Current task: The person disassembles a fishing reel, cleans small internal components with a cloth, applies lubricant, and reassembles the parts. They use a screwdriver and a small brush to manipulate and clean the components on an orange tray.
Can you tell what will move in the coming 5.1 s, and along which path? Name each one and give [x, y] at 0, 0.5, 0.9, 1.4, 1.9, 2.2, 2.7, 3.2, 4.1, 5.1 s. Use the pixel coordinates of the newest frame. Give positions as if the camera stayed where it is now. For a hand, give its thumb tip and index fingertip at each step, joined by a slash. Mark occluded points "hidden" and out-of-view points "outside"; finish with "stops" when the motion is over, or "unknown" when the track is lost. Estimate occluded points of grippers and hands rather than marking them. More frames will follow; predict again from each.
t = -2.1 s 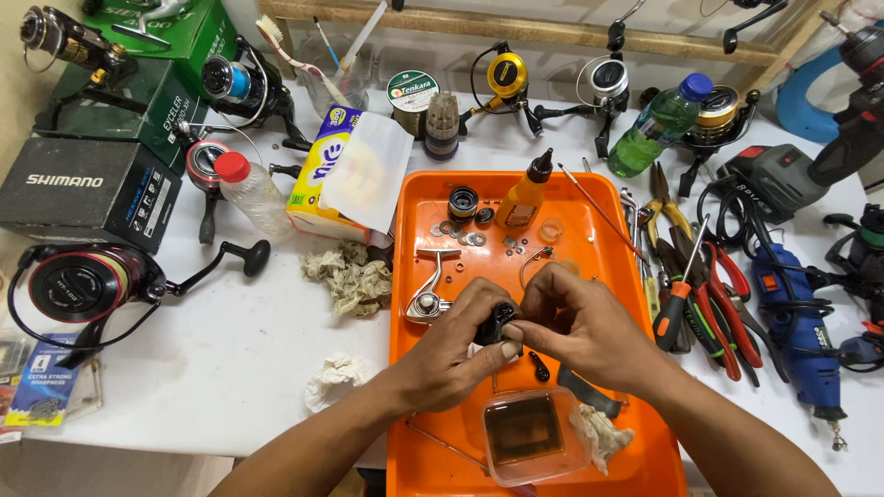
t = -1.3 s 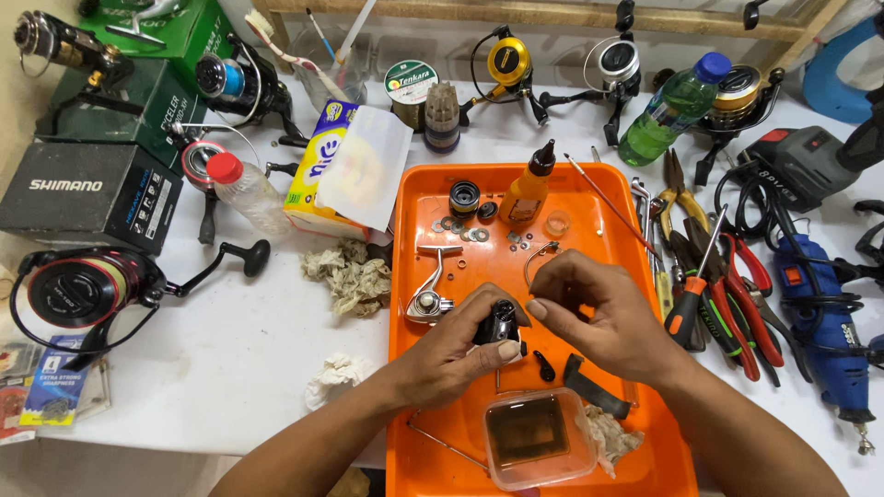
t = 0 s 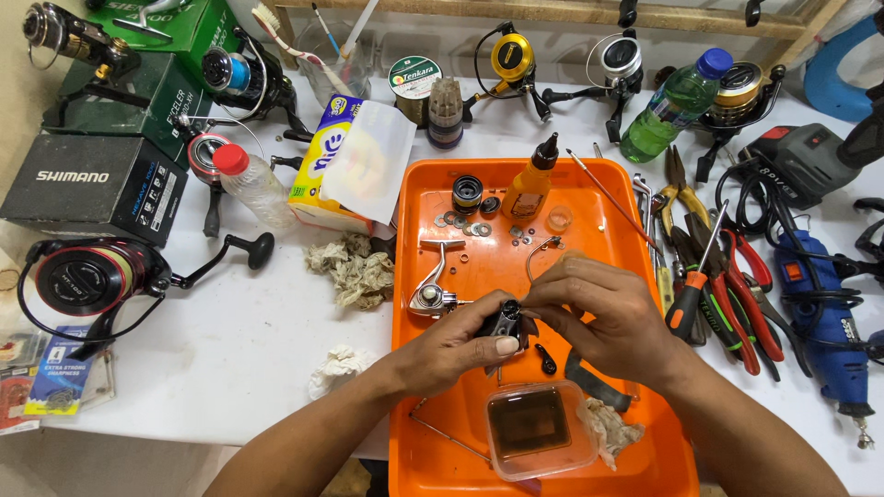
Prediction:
black reel rotor: [504, 324] [424, 251] [399, 234] [392, 234] [376, 225] [370, 223] [393, 234] [378, 221] [422, 260] [486, 299]
silver reel body: [432, 291] [432, 291] [432, 291] [420, 301] [452, 242] [448, 271] [409, 324] [406, 275] stops
left hand: [511, 343]/[530, 329] [433, 262]/[453, 246] [416, 244]/[425, 222] [406, 241]/[415, 219] [391, 232]/[400, 211] [386, 230]/[397, 215] [409, 249]/[421, 218] [393, 233]/[403, 206] [446, 278]/[446, 233] [503, 311]/[498, 269]
right hand: [526, 304]/[515, 298] [512, 308]/[508, 287] [452, 329]/[442, 285] [440, 320]/[438, 293] [479, 264]/[462, 208] [474, 298]/[451, 231] [445, 342]/[423, 306] [433, 245]/[434, 236] [464, 260]/[471, 252] [499, 312]/[503, 310]

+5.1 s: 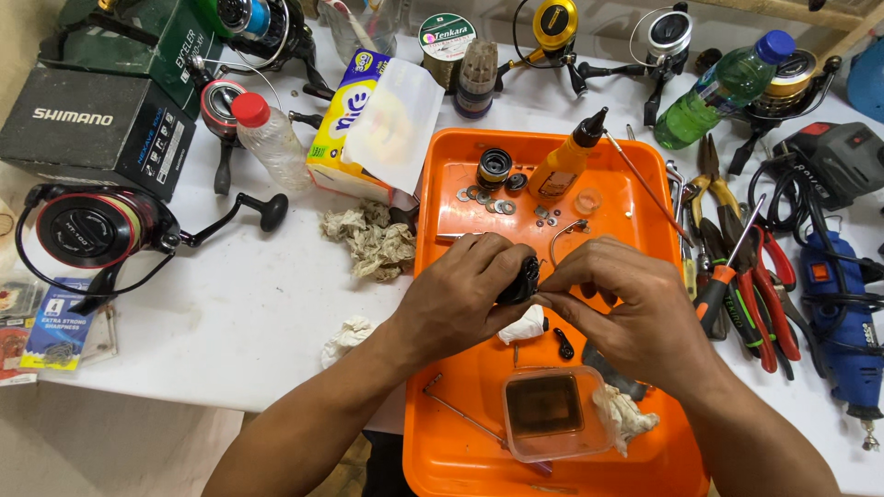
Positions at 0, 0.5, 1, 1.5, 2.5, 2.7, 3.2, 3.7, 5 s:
black reel rotor: [521, 280] [526, 294] [529, 302] [533, 305] [532, 305] [532, 305] [520, 298] [463, 240] [442, 224]
left hand: [537, 294]/[537, 250] [545, 308]/[545, 265] [548, 332]/[550, 284] [552, 333]/[550, 285] [540, 330]/[550, 297] [539, 332]/[547, 300] [524, 317]/[540, 291] [458, 244]/[485, 239] [427, 221]/[468, 213]
right hand: [539, 294]/[544, 293] [542, 308]/[552, 299] [543, 318]/[554, 305] [542, 327]/[551, 304] [529, 323]/[552, 300] [529, 326]/[555, 302] [553, 319]/[564, 293] [568, 181]/[574, 160] [571, 182]/[569, 139]

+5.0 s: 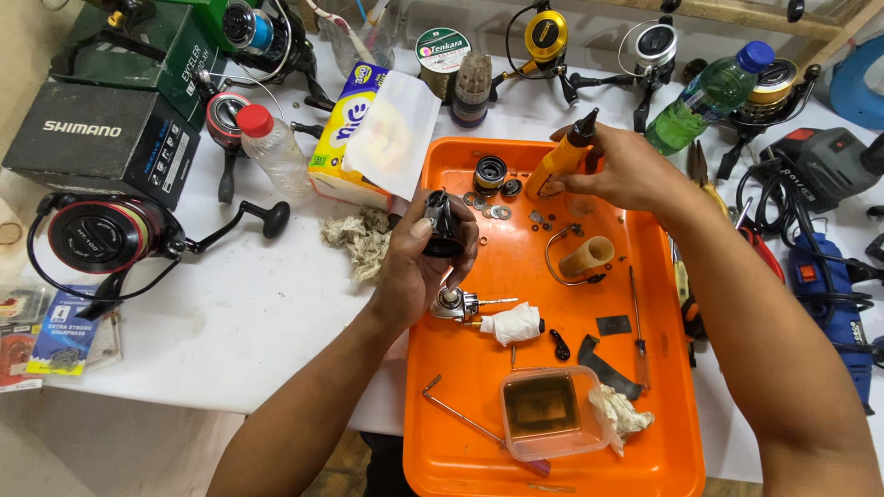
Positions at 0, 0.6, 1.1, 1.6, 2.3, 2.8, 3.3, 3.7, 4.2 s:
black reel rotor: [441, 226] [461, 238] [469, 237] [471, 237] [498, 262] [503, 267] [505, 277] [455, 220] [444, 211]
left hand: [426, 223]/[465, 216] [455, 237]/[480, 233] [465, 234]/[486, 233] [466, 237]/[485, 234] [497, 274]/[510, 261] [505, 271]/[508, 272] [511, 271]/[508, 274] [452, 215]/[474, 214] [436, 210]/[465, 202]
right hand: [565, 187]/[562, 145] [706, 184]/[698, 228] [709, 211]/[726, 203] [684, 212]/[687, 223] [562, 300]/[564, 284] [512, 267]/[515, 265] [514, 256]/[528, 252] [527, 245]/[533, 242] [518, 260]/[523, 251]

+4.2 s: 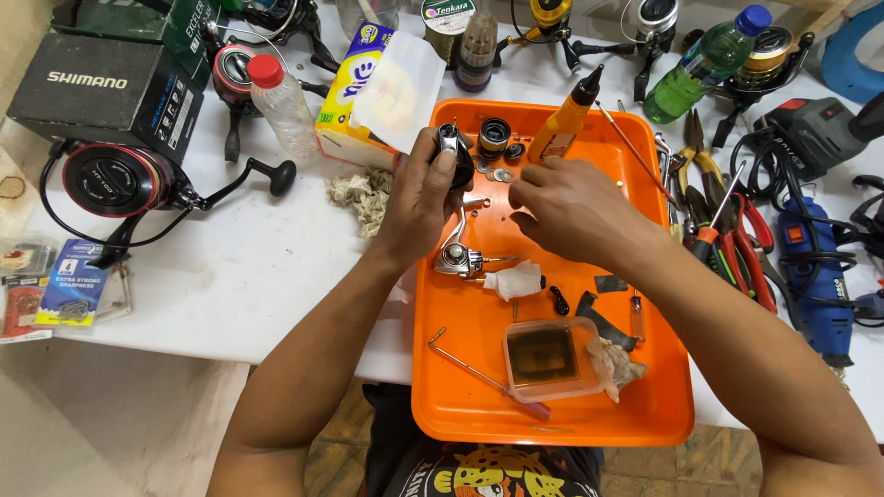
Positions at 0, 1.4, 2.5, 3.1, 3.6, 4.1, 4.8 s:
black reel rotor: [453, 157] [473, 157] [438, 130] [439, 130] [442, 138] [413, 117] [427, 118]
left hand: [446, 154]/[473, 150] [474, 166]/[485, 149] [449, 146]/[449, 115] [439, 140]/[456, 127] [440, 152]/[453, 133] [415, 127]/[421, 109] [433, 125]/[437, 110]
right hand: [521, 215]/[526, 206] [609, 228]/[608, 222] [516, 201]/[519, 198] [522, 198]/[528, 192] [498, 205]/[505, 207] [465, 159]/[469, 157] [573, 141]/[593, 119]

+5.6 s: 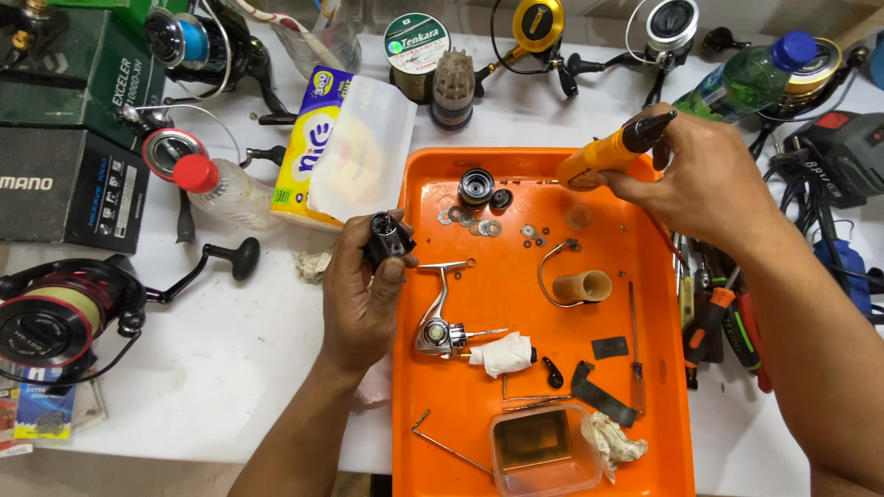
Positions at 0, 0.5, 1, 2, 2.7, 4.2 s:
black reel rotor: [388, 240] [397, 245] [396, 246] [380, 243] [386, 243] [451, 298]
orange bottle with black nozzle: [608, 153] [611, 162] [610, 175] stops
left hand: [393, 261]/[394, 220] [403, 265]/[408, 224] [403, 266]/[408, 223] [386, 257]/[392, 219] [393, 258]/[400, 225] [474, 316]/[468, 262]
right hand: [605, 175]/[636, 148] [616, 181]/[639, 160] [617, 206]/[658, 157] [549, 180]/[554, 184] [551, 184]/[552, 183] [486, 305]/[489, 294]

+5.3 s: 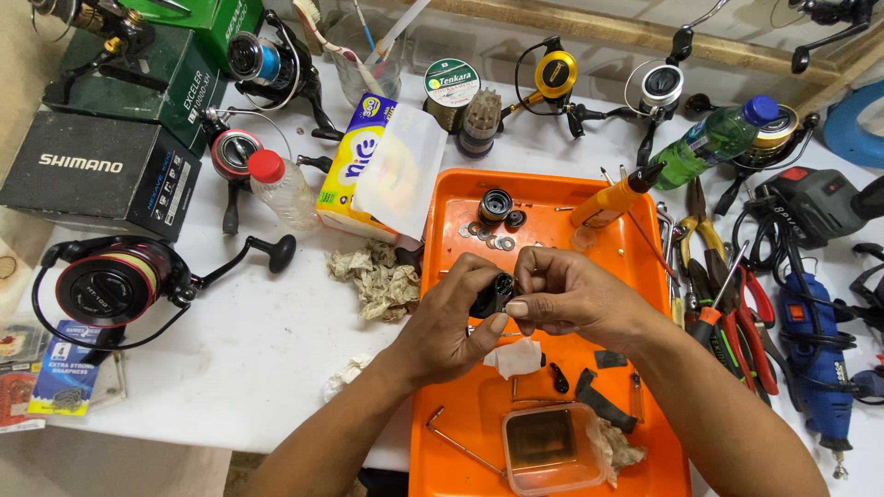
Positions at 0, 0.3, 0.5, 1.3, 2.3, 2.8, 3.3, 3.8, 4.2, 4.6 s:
black reel rotor: [493, 294] [490, 298] [490, 297] [473, 281] [478, 287] [485, 294] [487, 298] [501, 320] stops
small oil bottle wrapped in white tissue: [515, 358] [515, 358] [515, 358] [515, 358] [515, 358] [515, 358] [526, 367] [593, 362] [582, 366] [580, 367]
left hand: [503, 316]/[509, 279] [499, 319]/[506, 283] [497, 319]/[506, 283] [475, 298]/[488, 269] [483, 304]/[490, 269] [488, 312]/[500, 275] [496, 315]/[502, 277] [509, 341]/[515, 300] stops
right hand: [512, 306]/[524, 294] [508, 311]/[523, 299] [507, 310]/[522, 300] [612, 324]/[597, 316] [636, 404]/[647, 399] [574, 398]/[572, 383] [544, 376]/[535, 357] [591, 386]/[589, 336] [577, 380]/[576, 346] [577, 381]/[574, 345]

